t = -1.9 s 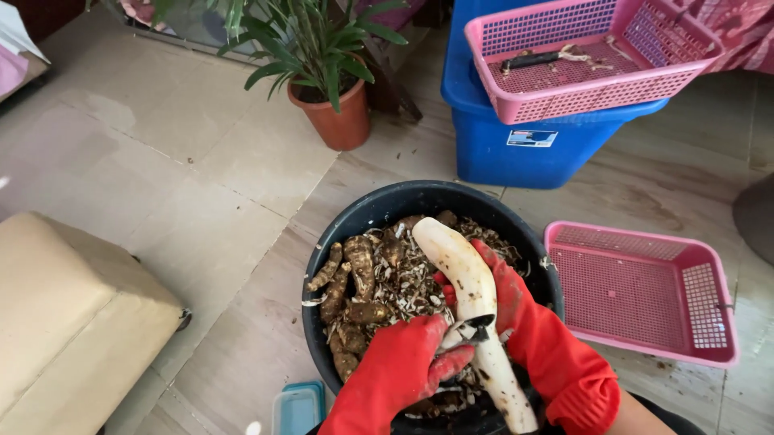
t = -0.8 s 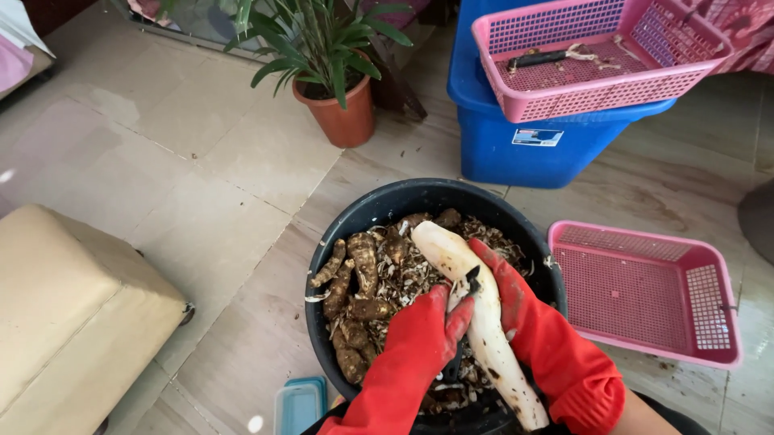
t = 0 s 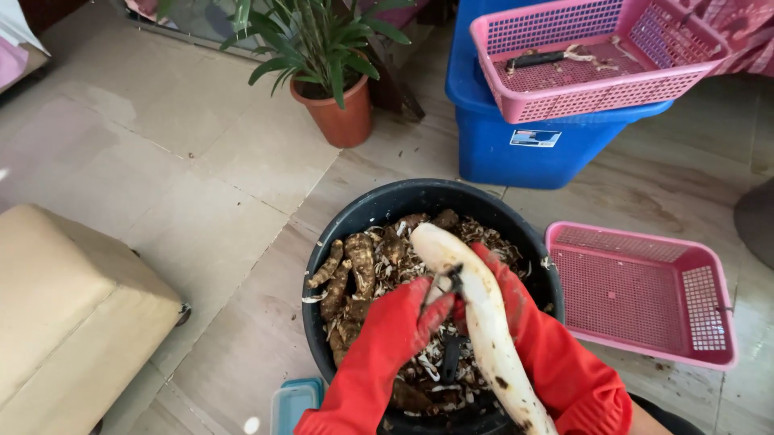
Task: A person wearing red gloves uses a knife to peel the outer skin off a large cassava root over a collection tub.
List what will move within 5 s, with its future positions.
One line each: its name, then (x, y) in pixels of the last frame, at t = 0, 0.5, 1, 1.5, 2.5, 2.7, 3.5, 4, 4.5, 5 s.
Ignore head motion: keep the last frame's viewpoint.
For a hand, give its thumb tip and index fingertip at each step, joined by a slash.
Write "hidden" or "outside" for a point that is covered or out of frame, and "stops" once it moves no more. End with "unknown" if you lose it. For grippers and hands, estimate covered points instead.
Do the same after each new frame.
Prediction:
large peeled cassava root: (486, 321) (502, 288) (518, 285) (517, 284) (529, 266) (542, 264) (543, 251) (511, 279) (487, 291) (494, 297)
yellow-handled peeler knife: (440, 286) (470, 331) (487, 324) (503, 352) (503, 348) (500, 360) (490, 320) (477, 301) (471, 298) (462, 291)
left hand: (451, 299)/(437, 291) (478, 347)/(468, 336) (509, 347)/(472, 333) (508, 371)/(484, 349) (511, 369)/(491, 334) (501, 377)/(509, 360) (519, 346)/(496, 317) (495, 326)/(462, 313) (483, 311)/(452, 310) (474, 302)/(446, 286)
right hand: (478, 247)/(465, 280) (501, 221)/(478, 239) (514, 217)/(484, 234) (518, 216)/(483, 233) (552, 205)/(510, 216) (561, 208)/(528, 220) (563, 208)/(495, 206) (504, 219)/(462, 235) (469, 235)/(446, 241) (475, 234)/(449, 257)

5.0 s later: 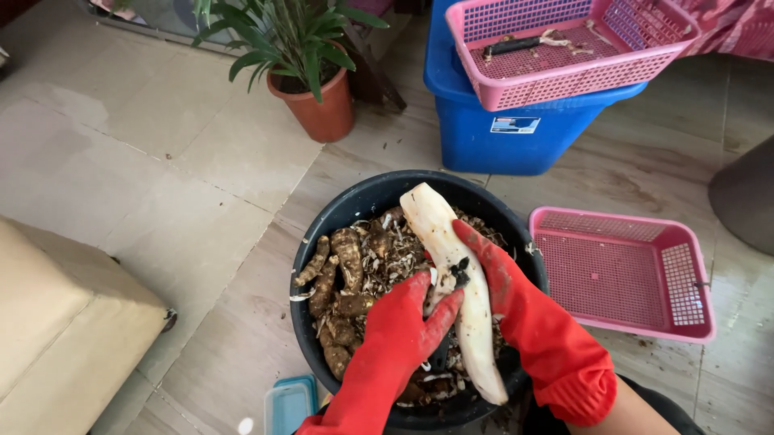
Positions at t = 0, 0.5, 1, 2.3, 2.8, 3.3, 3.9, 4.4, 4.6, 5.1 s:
large peeled cassava root: (469, 288) (456, 308) (479, 277) (539, 238) (638, 285) (660, 234) (581, 278) stops
yellow-handled peeler knife: (445, 283) (380, 232) (471, 331) (391, 337) (404, 321) (406, 307) (394, 257) (379, 254) (385, 254) (379, 265)
small cassava root: (354, 306) (354, 306) (354, 306) (354, 306) (354, 306) (354, 306) (378, 287) (393, 275) (372, 277) (340, 307)
left hand: (457, 293)/(430, 278) (411, 256)/(397, 265) (478, 351)/(459, 340) (386, 287)/(389, 291) (401, 295)/(412, 299) (417, 304)/(400, 284) (393, 266)/(381, 250) (369, 274)/(363, 235) (376, 270)/(373, 236) (401, 290)/(366, 226)
right hand: (455, 224)/(431, 249) (460, 252)/(441, 246) (473, 213)/(433, 229) (545, 203)/(523, 212) (625, 265)/(627, 272) (645, 249)/(640, 240) (415, 287)/(415, 263) (403, 302)/(408, 262) (392, 292)/(392, 256) (407, 296)/(401, 267)

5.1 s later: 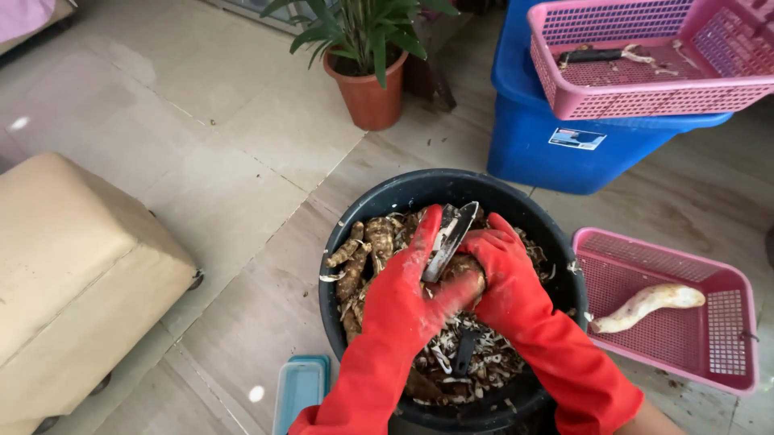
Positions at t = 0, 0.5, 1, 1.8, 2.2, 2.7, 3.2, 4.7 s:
yellow-handled peeler knife: (446, 247) (456, 241) (475, 249) (415, 235) (448, 242) (452, 243) (414, 232) (494, 289)
small cassava root: (463, 278) (460, 268) (470, 259) (492, 239) (471, 258) (465, 261) (486, 248) (497, 256)
left hand: (468, 276)/(436, 205) (483, 285)/(440, 213) (478, 283)/(466, 229) (441, 266)/(402, 206) (475, 275)/(430, 204) (471, 276)/(439, 213) (418, 266)/(400, 232) (474, 279)/(453, 236)
right hand: (457, 284)/(456, 253) (442, 264)/(452, 250) (452, 251)/(451, 244) (488, 210)/(475, 218) (468, 235)/(453, 223) (462, 263)/(444, 236) (479, 221)/(469, 230) (502, 264)/(479, 236)

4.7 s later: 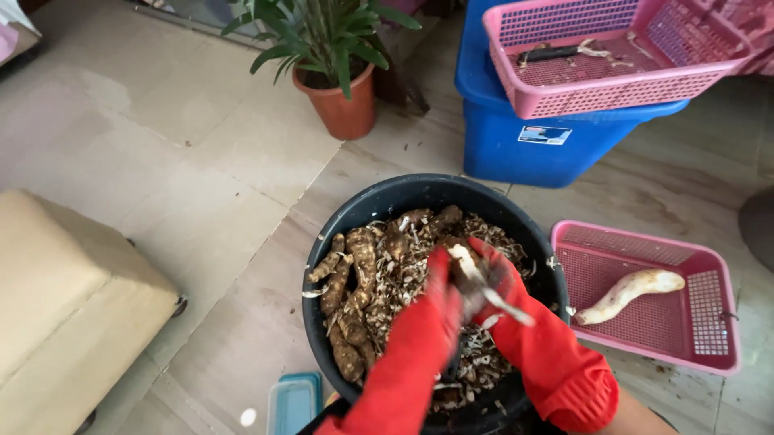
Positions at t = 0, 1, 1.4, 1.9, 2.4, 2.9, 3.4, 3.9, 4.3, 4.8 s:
yellow-handled peeler knife: (476, 296) (429, 250) (475, 285) (488, 310) (468, 292) (441, 261) (442, 258) (487, 293) (436, 254) (435, 254)
small cassava root: (464, 266) (451, 281) (471, 261) (471, 263) (463, 264) (463, 282) (464, 283) (480, 258) (460, 279) (465, 277)
left hand: (456, 287)/(435, 246) (407, 256)/(396, 220) (458, 295)/(453, 245) (466, 302)/(453, 253) (448, 288)/(434, 247) (426, 274)/(407, 232) (427, 270)/(410, 224) (456, 283)/(453, 234) (414, 268)/(398, 222) (422, 271)/(411, 226)
right hand: (486, 270)/(464, 243) (443, 245)/(438, 249) (461, 254)/(452, 230) (466, 259)/(462, 236) (474, 245)/(460, 240) (458, 244)/(444, 240) (415, 292)/(435, 237) (462, 224)/(443, 221) (424, 293)/(439, 235) (467, 254)/(456, 234)

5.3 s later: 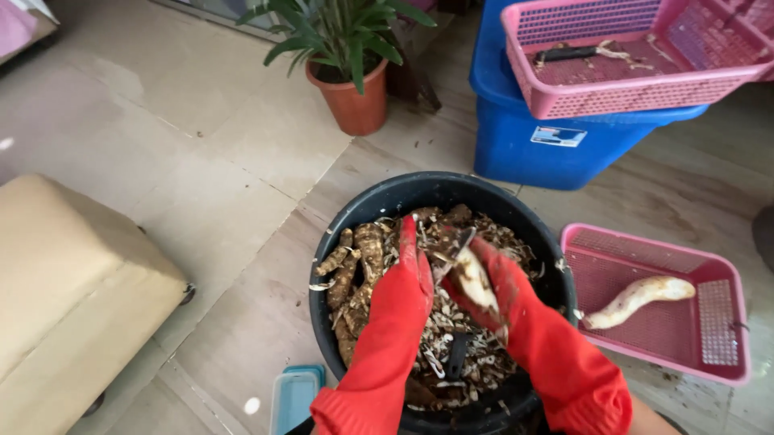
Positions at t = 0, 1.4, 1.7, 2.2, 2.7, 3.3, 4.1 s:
yellow-handled peeler knife: (451, 255) (500, 310) (451, 257) (436, 250) (458, 262) (444, 255) (479, 294)
left hand: (428, 264)/(414, 220) (462, 302)/(456, 255) (441, 277)/(425, 227) (416, 263)/(399, 225) (437, 246)/(438, 232) (428, 266)/(412, 220) (456, 294)/(449, 251)
right hand: (442, 262)/(450, 231) (474, 251)/(463, 230) (471, 254)/(452, 241) (443, 288)/(458, 233) (476, 253)/(460, 240) (464, 256)/(470, 248) (466, 242)/(453, 237)

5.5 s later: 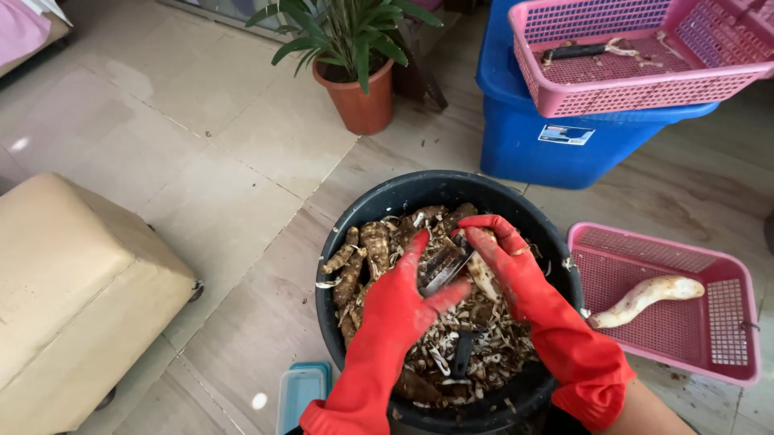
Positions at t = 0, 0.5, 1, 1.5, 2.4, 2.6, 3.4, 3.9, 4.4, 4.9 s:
yellow-handled peeler knife: (444, 271) (447, 263) (444, 253) (461, 256) (480, 291) (461, 264) (450, 249) (503, 313) (479, 283) (450, 254)
left hand: (459, 284)/(424, 238) (451, 280)/(425, 270) (423, 259)/(418, 268) (444, 267)/(446, 284) (472, 299)/(460, 307) (448, 277)/(449, 281) (432, 255)/(435, 263) (478, 306)/(477, 317) (460, 289)/(458, 304) (435, 265)/(430, 272)
right hand: (472, 229)/(465, 219) (471, 229)/(462, 222) (473, 253)/(459, 245) (478, 234)/(461, 241) (496, 254)/(475, 240) (503, 254)/(477, 239) (474, 242)/(464, 233) (492, 231)/(470, 235) (492, 246)/(471, 243) (480, 258)/(463, 245)

